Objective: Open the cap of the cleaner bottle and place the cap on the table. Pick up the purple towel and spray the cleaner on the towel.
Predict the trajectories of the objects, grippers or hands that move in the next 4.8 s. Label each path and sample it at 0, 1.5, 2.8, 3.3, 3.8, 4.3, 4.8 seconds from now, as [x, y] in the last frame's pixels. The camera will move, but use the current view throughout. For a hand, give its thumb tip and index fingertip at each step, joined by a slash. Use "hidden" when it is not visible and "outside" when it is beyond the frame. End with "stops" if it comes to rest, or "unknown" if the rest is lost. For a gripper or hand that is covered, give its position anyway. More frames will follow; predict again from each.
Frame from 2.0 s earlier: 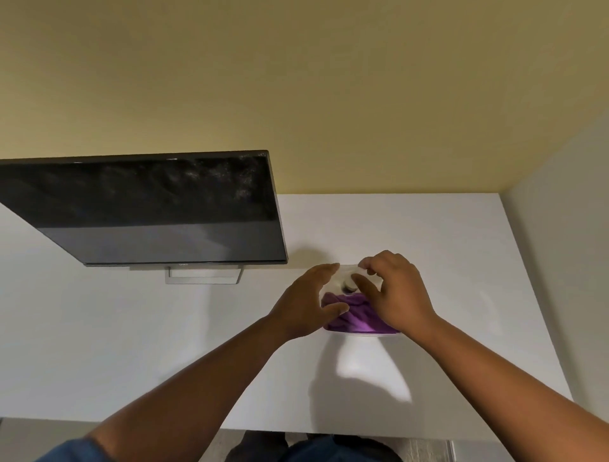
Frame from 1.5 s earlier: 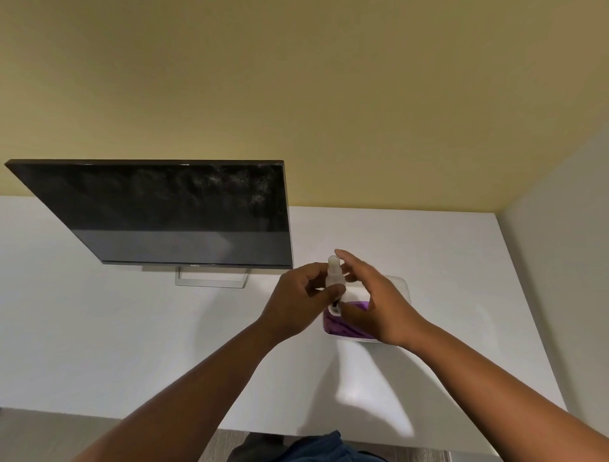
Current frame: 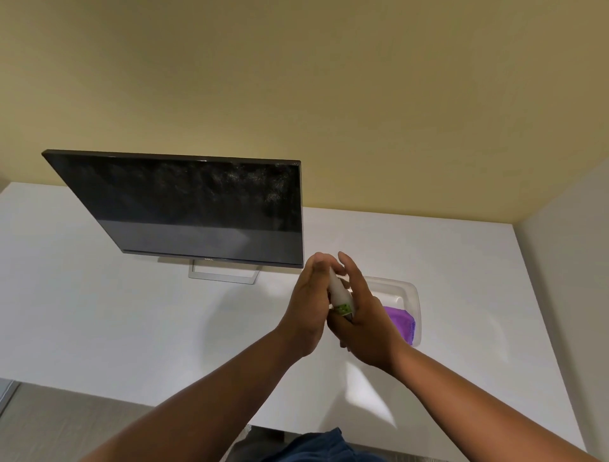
small white spray cleaner bottle: [340, 295] [314, 293] stops
purple towel: [396, 325] [396, 325] [396, 325] [396, 325] [354, 310] [364, 327] [369, 316]
left hand: [325, 256]/[341, 269] [276, 299]/[282, 290] [291, 299]/[291, 281] [332, 331]/[334, 325] [325, 334]/[328, 334] [322, 333]/[331, 327] [308, 323]/[313, 314]
right hand: [326, 311]/[340, 253] [316, 300]/[314, 287] [317, 305]/[326, 286] [367, 335]/[365, 344] [360, 334]/[358, 331] [381, 333]/[382, 322] [384, 328]/[388, 320]

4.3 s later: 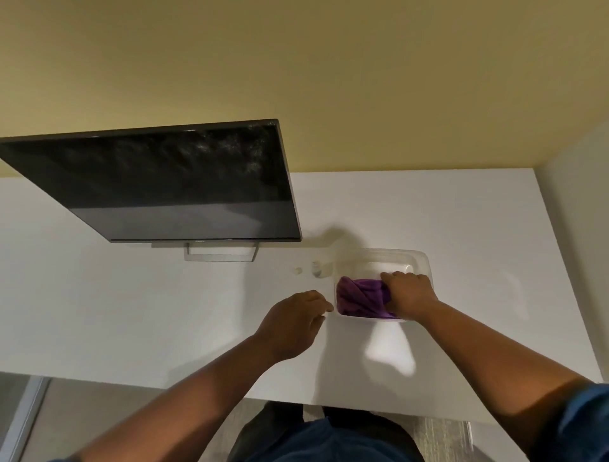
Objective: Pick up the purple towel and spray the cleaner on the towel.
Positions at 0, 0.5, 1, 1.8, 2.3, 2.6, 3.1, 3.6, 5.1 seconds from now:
small white spray cleaner bottle: [321, 269] [321, 269] [321, 269] [321, 269] [321, 269] [312, 265] [307, 265] [250, 278] [188, 313]
purple towel: [367, 297] [371, 290] [206, 276] [118, 326] [155, 328] [132, 332] [126, 329] [140, 324] [141, 329]
left hand: [323, 310]/[332, 302] [306, 302]/[310, 291] [207, 256]/[247, 257] [130, 268]/[177, 274] [144, 274]/[186, 282] [158, 307]/[174, 293] [151, 321]/[167, 292] [164, 310]/[169, 284] [161, 304]/[163, 287]
right hand: [387, 300]/[387, 289] [388, 298]/[393, 289] [245, 297]/[241, 269] [116, 343]/[149, 291] [278, 281]/[295, 256] [300, 275]/[318, 254] [310, 271]/[310, 261] [250, 253]/[243, 245] [180, 328]/[150, 290]

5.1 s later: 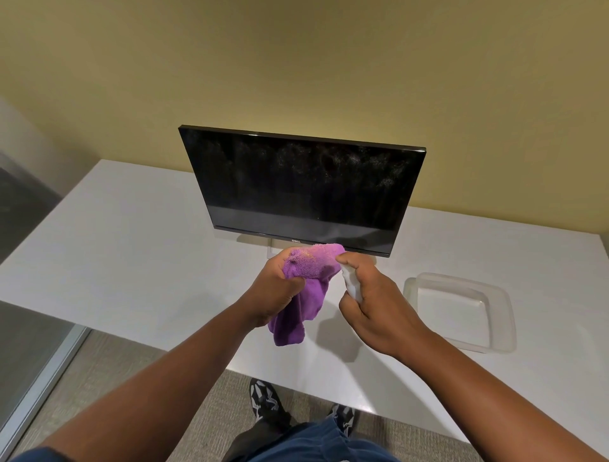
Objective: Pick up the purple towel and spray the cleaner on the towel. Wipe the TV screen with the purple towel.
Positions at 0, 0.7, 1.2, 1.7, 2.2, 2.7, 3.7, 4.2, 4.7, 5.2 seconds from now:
small white spray cleaner bottle: [351, 282] [353, 281] [359, 286] [363, 286] [364, 308] [384, 282] [398, 284] stops
purple towel: [304, 289] [303, 287] [308, 288] [310, 286] [306, 281] [309, 279] [300, 281] [299, 279] [305, 272] [249, 260]
left hand: [302, 277]/[314, 261] [301, 276]/[310, 254] [309, 276]/[312, 255] [308, 278]/[311, 256] [304, 268]/[305, 255] [302, 251]/[306, 253] [292, 253]/[299, 253] [290, 251]/[296, 250] [301, 246]/[309, 241] [230, 246]/[241, 237]
right hand: [343, 293]/[334, 254] [349, 294]/[339, 257] [349, 295]/[347, 261] [357, 295]/[352, 263] [357, 313]/[350, 285] [381, 284]/[379, 275] [397, 286]/[396, 283] [393, 283]/[403, 269] [313, 241]/[301, 241] [270, 219]/[249, 230]

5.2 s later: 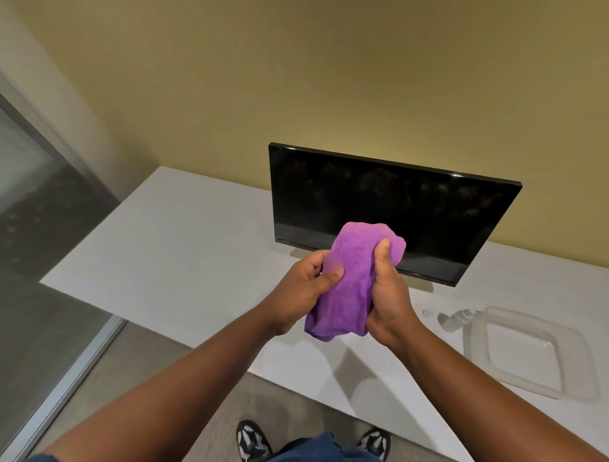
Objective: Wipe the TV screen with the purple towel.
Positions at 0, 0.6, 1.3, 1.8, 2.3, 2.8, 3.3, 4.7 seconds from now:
purple towel: [352, 279] [273, 268] [281, 240] [262, 209] [297, 175] [287, 172] [273, 177] [284, 171]
left hand: [337, 264]/[341, 255] [261, 250]/[270, 246] [242, 189]/[260, 167] [264, 148]/[278, 142] [269, 149]/[272, 144] [270, 149]/[277, 145] [268, 150]/[276, 144] [254, 145]/[278, 145]
right hand: [380, 241]/[349, 249] [297, 237]/[273, 230] [299, 212]/[303, 210] [273, 192]/[284, 181] [291, 173]/[314, 161] [279, 177]/[297, 159] [268, 184]/[281, 165] [279, 180]/[292, 159]

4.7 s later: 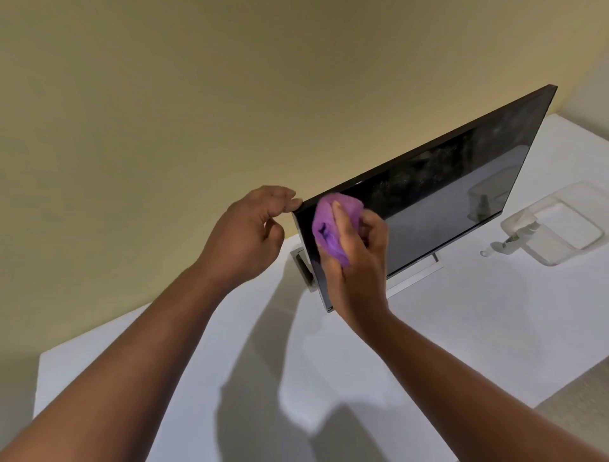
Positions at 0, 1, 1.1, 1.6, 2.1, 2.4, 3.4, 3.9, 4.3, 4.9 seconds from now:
purple towel: [333, 230] [337, 288] [327, 279] [334, 305] [359, 317] [326, 344] [330, 362] [332, 350] [339, 329] [366, 290]
left hand: [266, 227]/[301, 204] [273, 216]/[294, 205] [280, 216]/[289, 209] [287, 216]/[283, 216] [282, 215]/[281, 219] [282, 215]/[281, 219] [287, 216]/[285, 215] [287, 215]/[284, 215] [307, 213]/[319, 191] [330, 187]/[348, 177]
right hand: [328, 246]/[338, 207] [340, 268]/[355, 250] [323, 267]/[338, 245] [337, 290]/[344, 274] [369, 294]/[371, 286] [339, 311]/[342, 307] [335, 328]/[334, 307] [338, 319]/[339, 307] [351, 290]/[358, 284] [374, 270]/[390, 256]

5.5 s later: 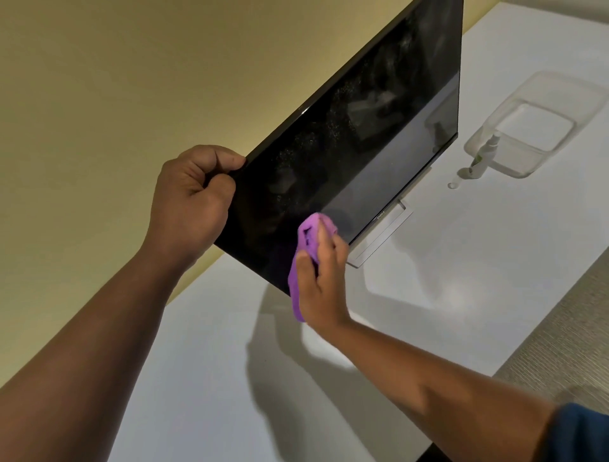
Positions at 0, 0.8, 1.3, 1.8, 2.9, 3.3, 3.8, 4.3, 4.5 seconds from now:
purple towel: [307, 259] [320, 259] [301, 250] [287, 232] [303, 244] [300, 232] [305, 204] [278, 183] [300, 228]
right hand: [304, 256]/[314, 228] [317, 232]/[334, 211] [304, 236]/[318, 208] [283, 236]/[282, 202] [307, 227]/[310, 197] [304, 217]/[305, 182] [302, 188]/[309, 149] [276, 182]/[277, 136] [298, 222]/[298, 187]

